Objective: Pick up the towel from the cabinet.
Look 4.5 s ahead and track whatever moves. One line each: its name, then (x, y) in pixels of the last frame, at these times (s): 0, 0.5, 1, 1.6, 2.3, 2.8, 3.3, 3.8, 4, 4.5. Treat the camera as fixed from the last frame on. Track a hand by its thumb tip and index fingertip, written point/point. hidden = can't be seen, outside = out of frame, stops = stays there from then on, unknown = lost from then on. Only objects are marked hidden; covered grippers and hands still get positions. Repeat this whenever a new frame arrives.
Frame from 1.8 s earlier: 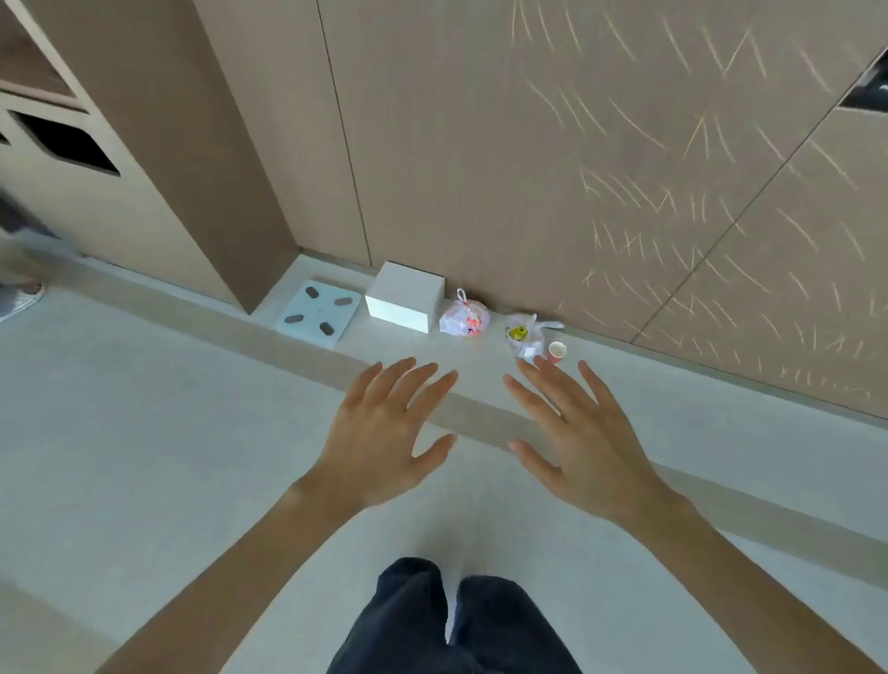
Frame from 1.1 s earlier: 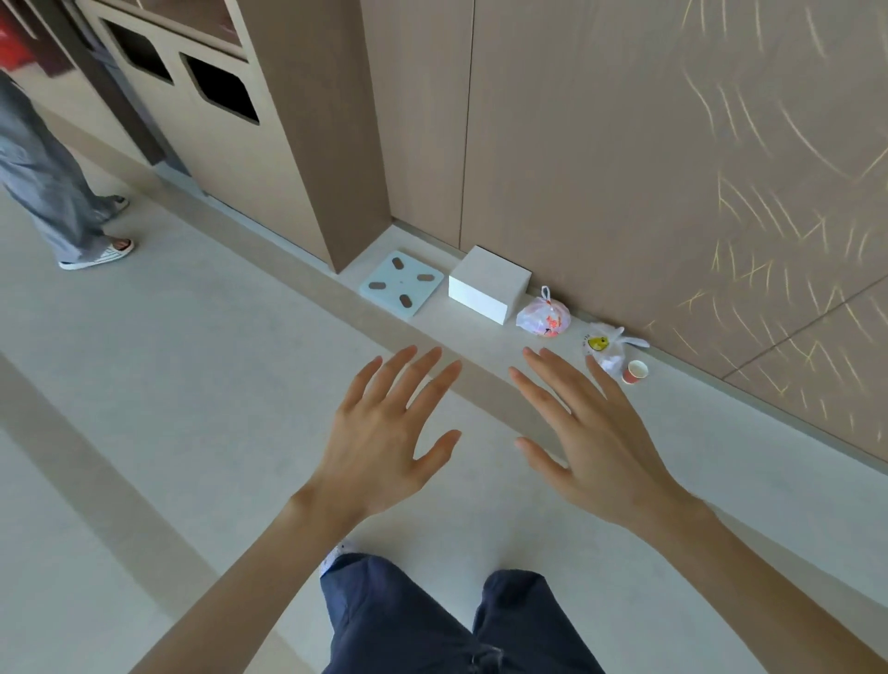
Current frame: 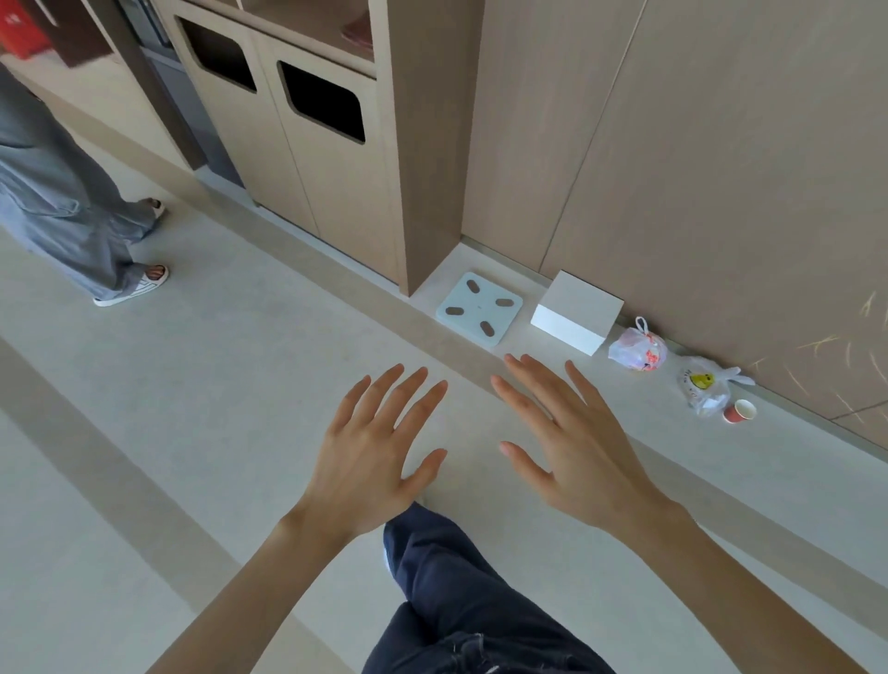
brown towel: (359, 31) (359, 31) (359, 31) (359, 31) (359, 31) (359, 31) (352, 22) (350, 34) (348, 31) (338, 33)
left hand: (445, 446)/(439, 391) (297, 262)/(304, 225) (207, 145)/(226, 123) (183, 69)/(202, 53) (264, 11)/(279, 3) (311, 47)/(326, 33) (311, 32)/(328, 25) (308, 28)/(326, 23) (308, 34)/(327, 32) (306, 29)/(326, 31)
right hand: (497, 441)/(497, 381) (354, 257)/(359, 217) (250, 134)/(269, 115) (212, 67)/(233, 50) (296, 33)/(309, 12) (349, 38)/(364, 25) (340, 25)/(357, 35) (334, 30)/(356, 28) (327, 28)/(349, 24) (334, 22)/(347, 26)

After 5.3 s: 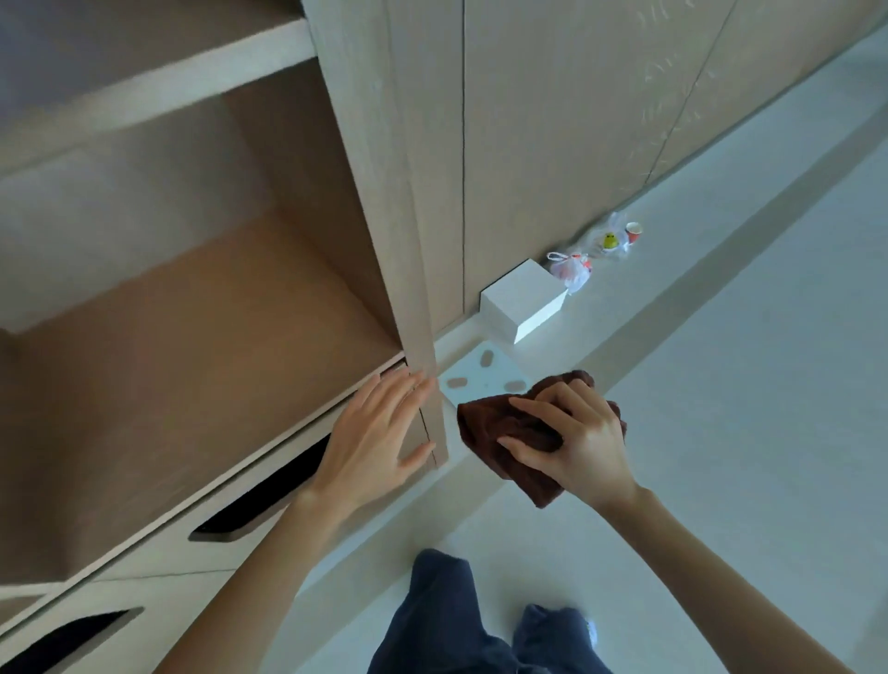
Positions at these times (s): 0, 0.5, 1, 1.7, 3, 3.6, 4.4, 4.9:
brown towel: (530, 435) (316, 389) (320, 362) (311, 355) (307, 368) (304, 370) (352, 387) (586, 492)
left hand: (437, 442)/(427, 378) (277, 432)/(257, 404) (260, 427)/(239, 387) (271, 430)/(249, 399) (267, 428)/(247, 397) (268, 427)/(248, 397) (292, 423)/(285, 391) (498, 458)/(505, 407)
right hand: (504, 426)/(515, 399) (282, 387)/(298, 367) (285, 395)/(290, 334) (298, 372)/(283, 336) (305, 416)/(272, 360) (278, 403)/(271, 356) (319, 392)/(325, 354) (564, 479)/(580, 443)

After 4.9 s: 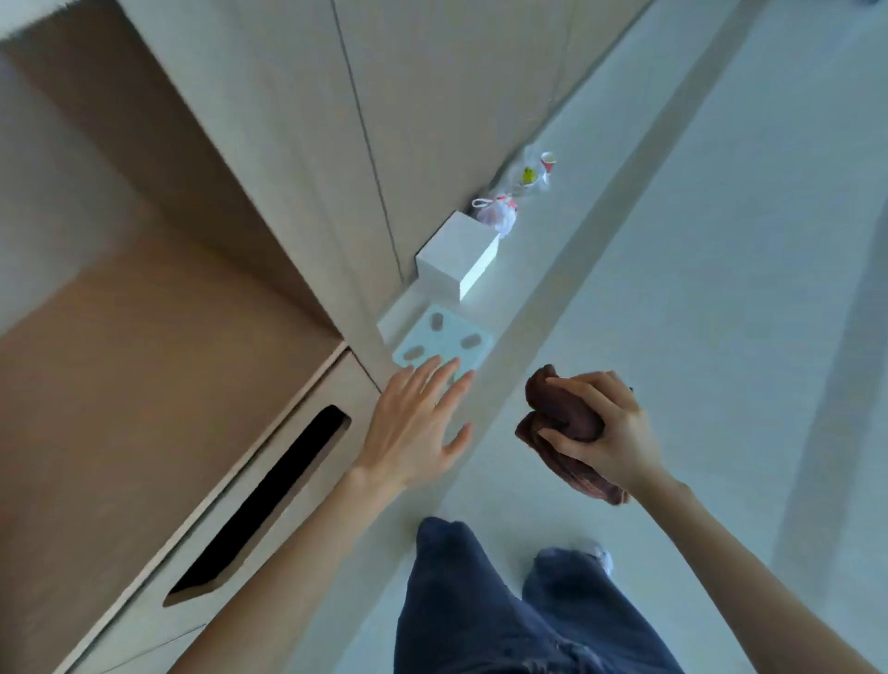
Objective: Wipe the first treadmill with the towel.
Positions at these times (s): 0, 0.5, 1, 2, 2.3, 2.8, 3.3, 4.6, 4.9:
brown towel: (566, 431) outside outside outside outside outside outside outside outside
left hand: (474, 423)/(469, 369) (887, 467)/(864, 421) outside outside outside outside outside outside outside
right hand: (543, 425)/(550, 384) outside outside outside outside outside outside outside outside

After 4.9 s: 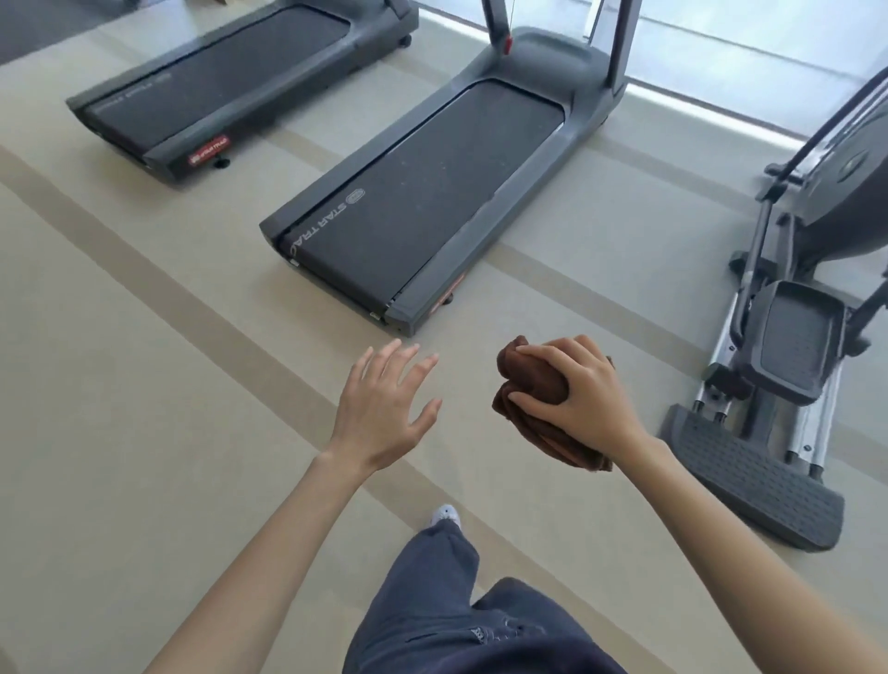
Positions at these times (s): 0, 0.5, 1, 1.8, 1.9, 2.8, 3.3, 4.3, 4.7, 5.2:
brown towel: (544, 400) (536, 228) (514, 132) (419, 127) (418, 149) (384, 239) (401, 251) (357, 256) (374, 275) (395, 271)
left hand: (434, 398)/(428, 362) (442, 254)/(428, 241) (456, 175)/(436, 164) (389, 170)/(373, 166) (390, 188)/(375, 184) (386, 268)/(369, 266) (388, 277)/(372, 274) (392, 292)/(374, 294) (393, 293)/(374, 301) (390, 283)/(371, 293)
right hand: (513, 393)/(522, 355) (514, 222)/(512, 201) (497, 132)/(487, 118) (408, 128)/(398, 124) (407, 151)/(399, 146) (373, 245)/(367, 239) (395, 262)/(384, 255) (345, 262)/(342, 254) (368, 285)/(358, 280) (393, 284)/(383, 282)

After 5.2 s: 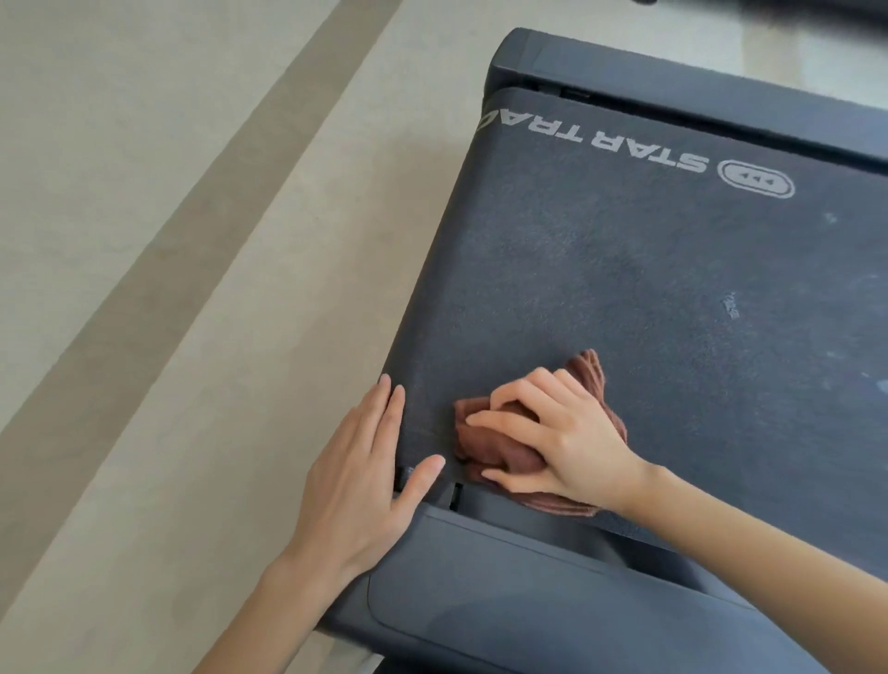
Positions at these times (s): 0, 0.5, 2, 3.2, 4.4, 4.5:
brown towel: (536, 436) (626, 416) (854, 530) outside outside outside
left hand: (439, 455)/(402, 382) (503, 399)/(482, 325) (658, 425)/(642, 360) (777, 483)/(759, 410) (797, 455)/(777, 392) (822, 464)/(787, 396)
right hand: (475, 456)/(472, 408) (568, 392)/(584, 355) (805, 481)/(832, 451) (853, 522)/outside outside outside

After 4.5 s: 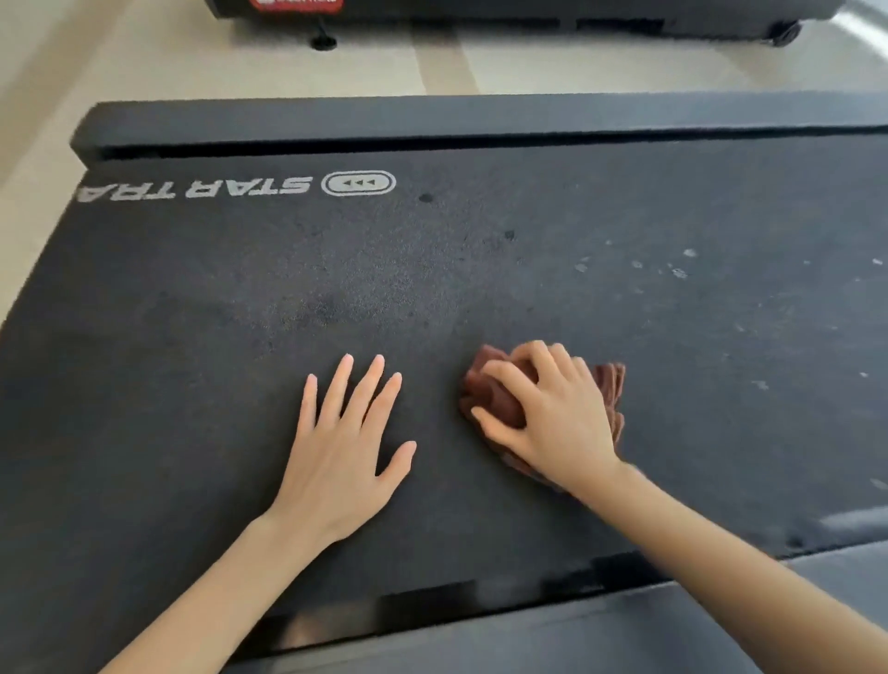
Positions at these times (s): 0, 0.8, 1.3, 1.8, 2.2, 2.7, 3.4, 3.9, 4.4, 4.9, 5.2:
brown towel: (536, 411) (673, 475) (630, 342) (673, 354) (739, 478) (719, 311) (806, 436) outside (834, 476) (847, 489) (685, 512)
left hand: (409, 441)/(392, 381) (507, 450)/(475, 387) (551, 437)/(525, 380) (584, 420)/(558, 363) (601, 419)/(578, 357) (629, 406)/(611, 355) (688, 432)/(661, 376) (771, 407)/(741, 356) (671, 430)/(655, 383) (614, 447)/(602, 400) (523, 506)/(522, 450)
right hand: (478, 402)/(496, 373) (604, 458)/(614, 423) (576, 316)/(595, 291) (621, 318)/(641, 306) (671, 442)/(686, 419) (673, 273)/(703, 263) (754, 395)/(777, 379) outside (771, 460)/(782, 436) (806, 520)/(775, 480) (650, 577)/(627, 529)

